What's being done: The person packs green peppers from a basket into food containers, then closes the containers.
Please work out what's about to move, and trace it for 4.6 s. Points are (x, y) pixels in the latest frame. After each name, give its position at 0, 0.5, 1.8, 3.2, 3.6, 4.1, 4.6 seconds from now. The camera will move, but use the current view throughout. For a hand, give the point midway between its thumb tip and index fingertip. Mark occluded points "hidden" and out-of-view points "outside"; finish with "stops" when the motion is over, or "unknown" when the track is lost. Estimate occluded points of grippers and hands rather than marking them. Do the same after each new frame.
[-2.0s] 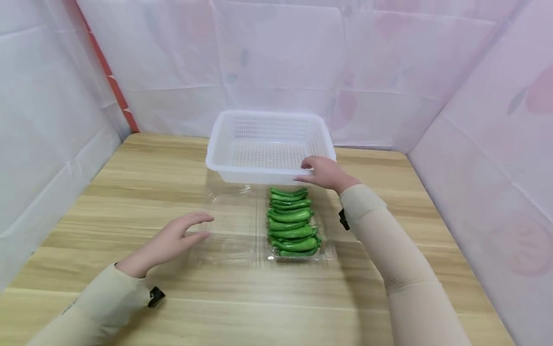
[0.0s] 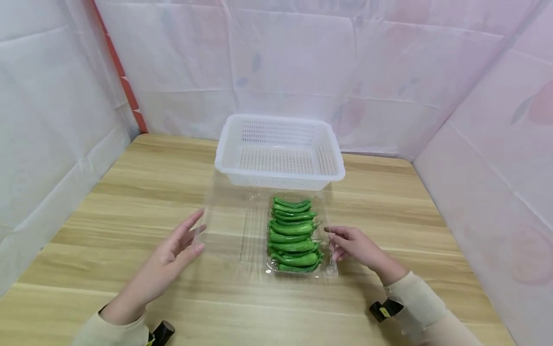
clear plastic clamshell container of green peppers: (289, 235) (293, 235) (286, 229) (284, 224) (285, 219) stops
left hand: (210, 229) (261, 234) (303, 263) (274, 243) (258, 224) (258, 248) (256, 244)
right hand: (337, 235) (335, 236) (331, 217) (337, 229) (337, 234) (336, 239) (335, 241)

